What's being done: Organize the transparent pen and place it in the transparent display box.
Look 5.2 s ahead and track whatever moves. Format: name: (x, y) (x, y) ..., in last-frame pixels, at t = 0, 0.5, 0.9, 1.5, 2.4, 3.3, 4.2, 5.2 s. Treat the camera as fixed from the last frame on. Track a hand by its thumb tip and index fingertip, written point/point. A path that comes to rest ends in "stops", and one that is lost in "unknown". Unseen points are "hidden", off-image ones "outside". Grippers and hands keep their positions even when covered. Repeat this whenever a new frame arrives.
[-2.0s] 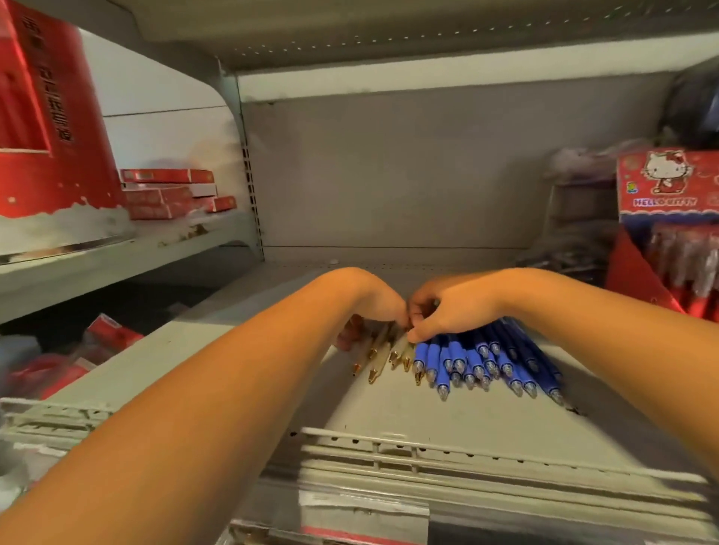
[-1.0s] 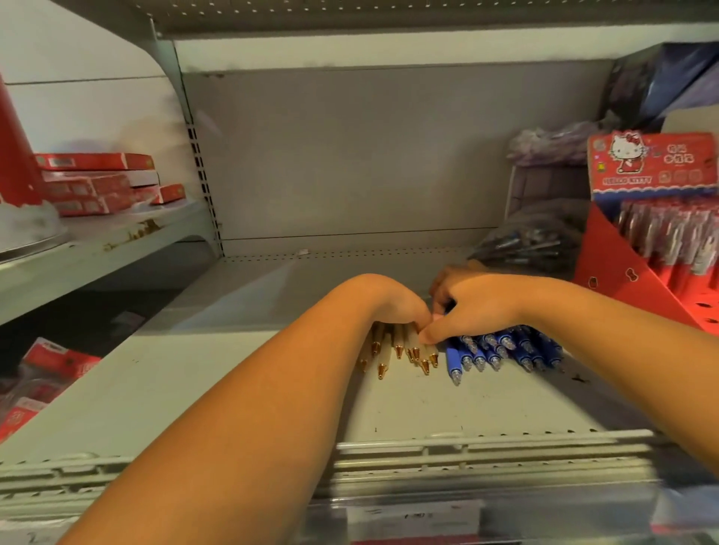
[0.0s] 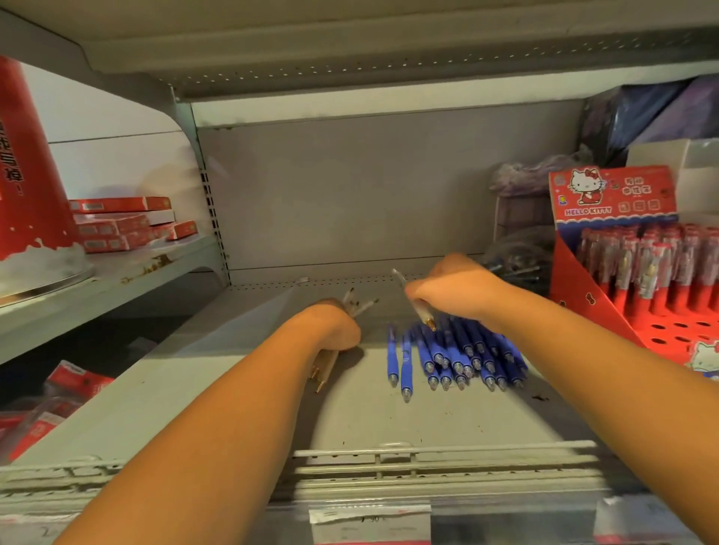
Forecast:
bunch of transparent pens: (335, 343) (468, 262) outside outside outside outside outside outside
transparent gold-tipped pen: (415, 300) (557, 258) outside outside outside hidden hidden hidden
left hand: (342, 342)/(340, 346) (501, 247)/(493, 230) outside outside outside outside outside outside
right hand: (412, 298)/(428, 313) (550, 265)/(537, 246) outside outside outside outside outside outside

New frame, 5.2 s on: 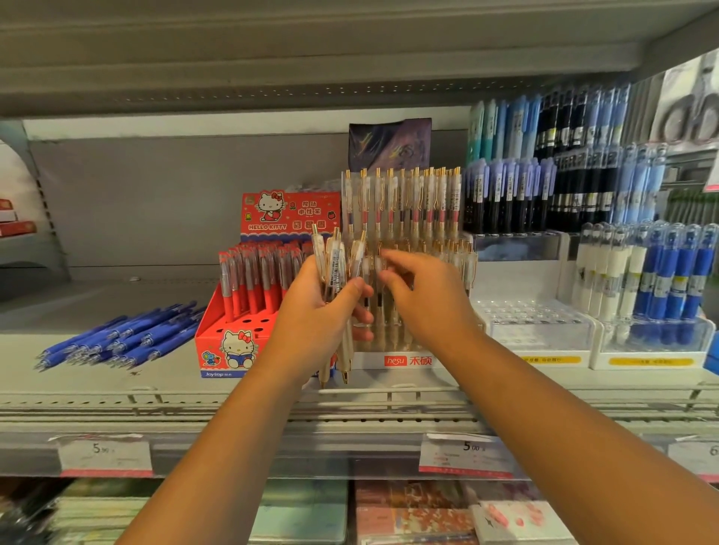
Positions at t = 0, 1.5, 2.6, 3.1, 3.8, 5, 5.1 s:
bunch of transparent pens: (338, 294) (332, 291) (348, 297) (349, 297) (318, 287) (328, 295) (326, 294)
transparent gold-tipped pen: hidden hidden (368, 278) (381, 278) (433, 264) hidden hidden
left hand: (360, 277)/(359, 260) (352, 271)/(355, 267) (373, 283)/(377, 269) (376, 284)/(379, 272) (335, 256)/(346, 255) (356, 273)/(360, 266) (354, 272)/(362, 265)
right hand: (383, 265)/(381, 241) (420, 229)/(440, 227) (382, 257)/(383, 240) (378, 266)/(389, 250) (453, 234)/(451, 206) (375, 272)/(372, 247) (357, 287)/(359, 263)

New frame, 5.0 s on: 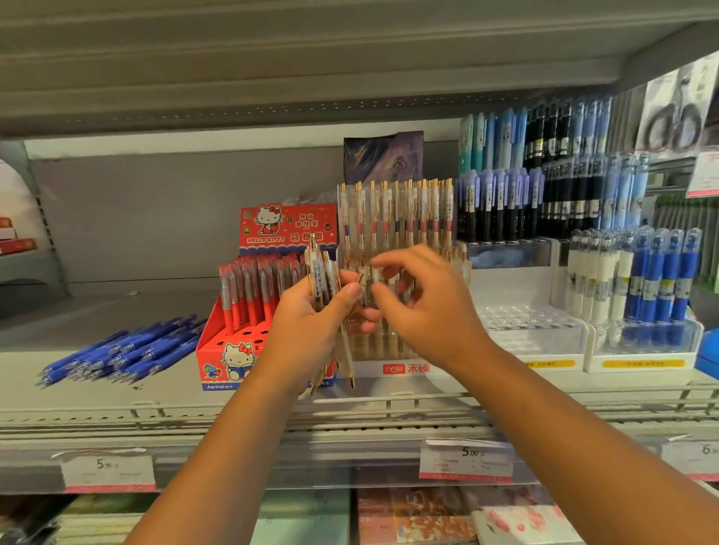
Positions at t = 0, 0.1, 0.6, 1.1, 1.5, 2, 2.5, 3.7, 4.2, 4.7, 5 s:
bunch of transparent pens: (326, 306) (324, 305) (330, 306) (328, 301) (330, 302) (344, 305) (349, 311) (342, 307) (356, 304) hidden hidden
transparent gold-tipped pen: (365, 292) (357, 297) (369, 304) (437, 278) (429, 295) (421, 305) hidden hidden hidden hidden hidden
transparent gold-tipped pen: hidden hidden hidden hidden hidden hidden (367, 323) (444, 299) hidden hidden hidden
transparent gold-tipped pen: hidden hidden hidden hidden hidden hidden hidden hidden hidden (421, 290) (469, 263)
left hand: (353, 284)/(357, 277) (351, 283)/(358, 275) (350, 284)/(364, 278) (348, 279)/(364, 278) (350, 291)/(367, 272) (365, 291)/(365, 277) (376, 298)/(387, 289) (358, 295)/(369, 305) (372, 294)/(387, 296) (398, 297)/(415, 292) (389, 290)/(385, 306)
right hand: (372, 282)/(368, 259) (354, 297)/(355, 274) (376, 289)/(384, 267) (453, 244)/(459, 225) (435, 259)/(437, 241) (421, 275)/(420, 260) (373, 279)/(374, 252) (438, 271)/(433, 248) (431, 261)/(435, 245) (438, 258)/(442, 239) (484, 234)/(485, 212)

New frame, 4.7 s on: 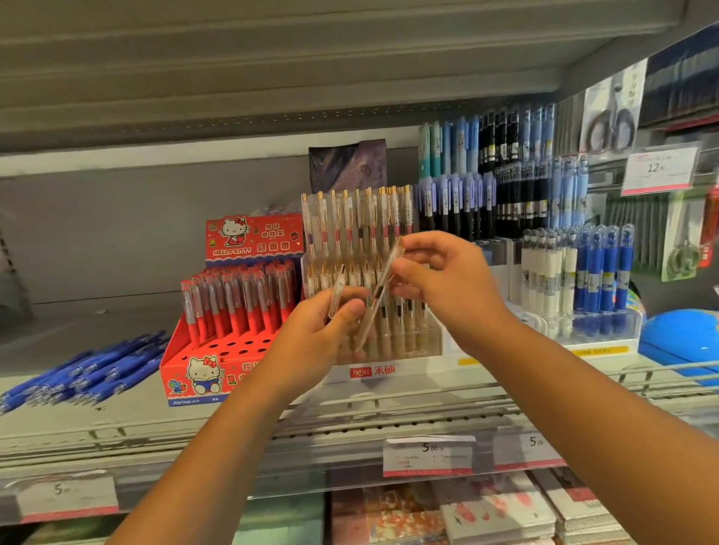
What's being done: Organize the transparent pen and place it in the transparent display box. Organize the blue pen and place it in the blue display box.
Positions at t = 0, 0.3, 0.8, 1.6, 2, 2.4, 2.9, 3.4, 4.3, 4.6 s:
transparent gold-tipped pen: (379, 294) (425, 266) (412, 306) hidden hidden hidden hidden hidden hidden hidden
transparent gold-tipped pen: (335, 298) (328, 295) (351, 307) (437, 248) (433, 268) (427, 303) (395, 314) hidden hidden hidden
bunch of blue pens: (70, 374) (70, 374) (70, 374) (70, 374) (70, 374) (70, 374) (70, 374) (70, 374) (38, 381) (40, 379)
left hand: (357, 302)/(373, 297) (348, 296)/(346, 312) (350, 305)/(355, 305) (430, 244)/(416, 217) (389, 317)/(381, 246) (388, 314)/(380, 243) (346, 293)/(340, 248) (16, 385)/(27, 358) (97, 352)/(69, 371) (86, 360)/(49, 371)
right hand: (393, 263)/(395, 245) (437, 238)/(436, 217) (413, 276)/(408, 262) (421, 269)/(443, 225) (417, 280)/(439, 219) (420, 294)/(428, 264) (390, 303)/(394, 266) (112, 372)/(107, 343) (123, 344)/(142, 346) (114, 354)/(128, 352)

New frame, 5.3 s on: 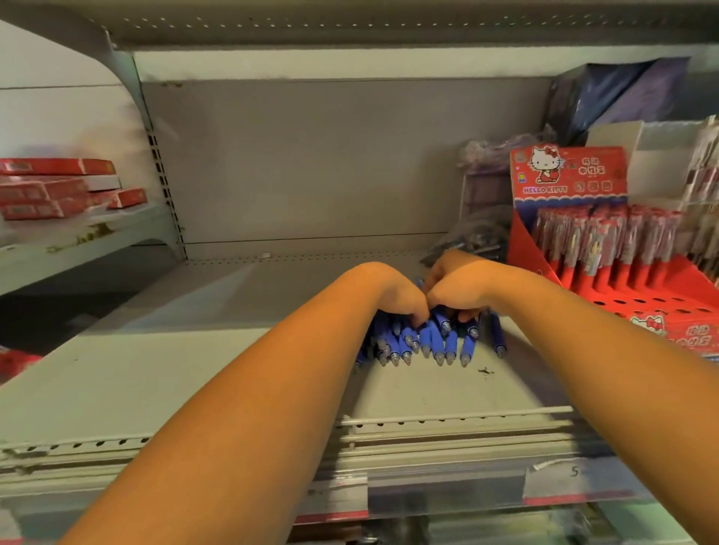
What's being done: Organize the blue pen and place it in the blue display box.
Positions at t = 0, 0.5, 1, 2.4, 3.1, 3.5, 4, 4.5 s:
bunch of blue pens: (388, 335) (368, 333) (376, 326) outside outside outside outside outside
blue retractable pen: hidden (423, 308) (427, 298) outside outside outside outside outside
left hand: (413, 321)/(399, 338) (394, 321)/(375, 328) (377, 327)/(373, 347) outside outside outside outside outside
right hand: (425, 306)/(428, 305) (412, 303)/(414, 305) (423, 290)/(417, 296) outside outside outside outside outside

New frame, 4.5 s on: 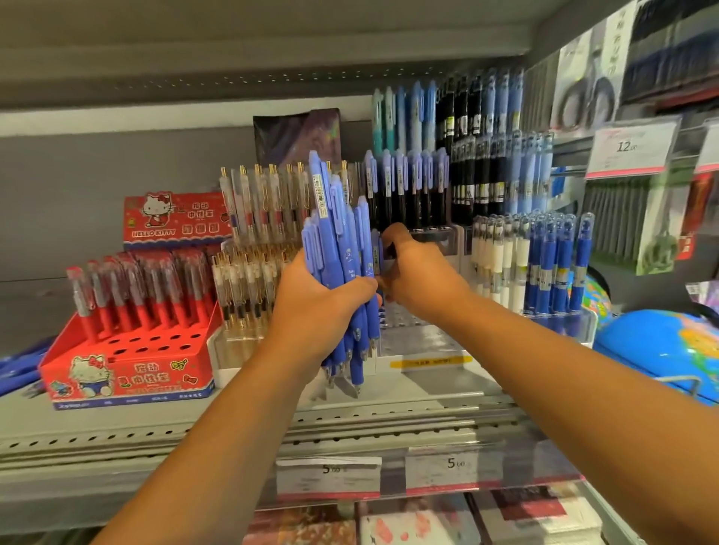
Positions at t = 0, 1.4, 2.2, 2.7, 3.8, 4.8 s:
blue retractable pen: hidden (393, 261) (385, 278) stops
blue retractable pen: hidden hidden (359, 262) (397, 256) (407, 270) (404, 271)
blue retractable pen: hidden hidden hidden hidden (351, 244) (395, 238)
right hand: (374, 276)/(381, 240) (394, 235)/(389, 220) (355, 236)/(353, 222) (403, 212)/(401, 197) (421, 247)/(404, 230) (401, 192)/(396, 172)

